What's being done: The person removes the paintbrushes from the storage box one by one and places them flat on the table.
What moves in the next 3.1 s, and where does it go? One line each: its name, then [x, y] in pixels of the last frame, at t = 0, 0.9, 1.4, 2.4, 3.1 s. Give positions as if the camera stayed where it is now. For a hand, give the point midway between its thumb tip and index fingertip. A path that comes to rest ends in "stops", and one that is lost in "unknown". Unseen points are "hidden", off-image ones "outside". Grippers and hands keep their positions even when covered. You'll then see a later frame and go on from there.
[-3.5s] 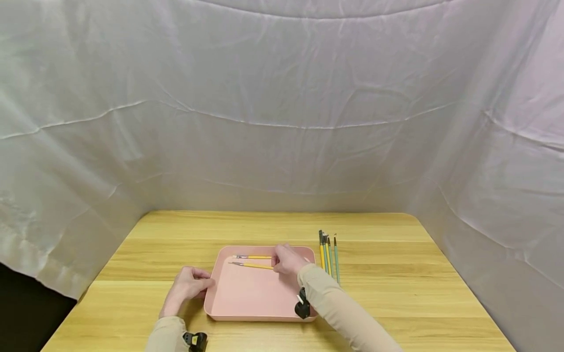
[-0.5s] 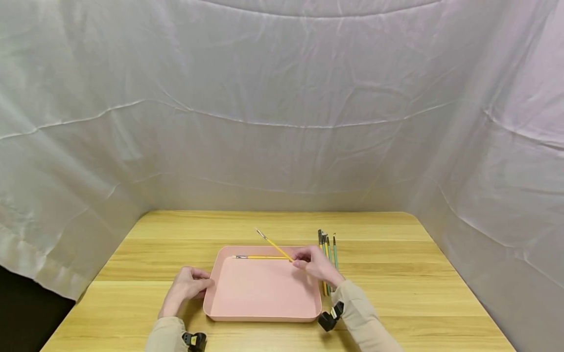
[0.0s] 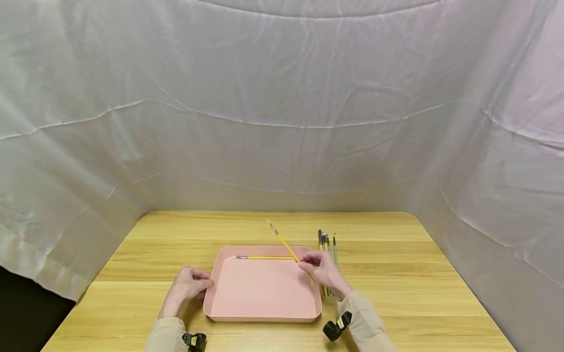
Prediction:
thin yellow paintbrush with narrow tip: [292, 252] [315, 243] [333, 246] [341, 258] [342, 262]
right hand: [300, 263] [316, 256] [332, 255] [343, 266] [344, 267]

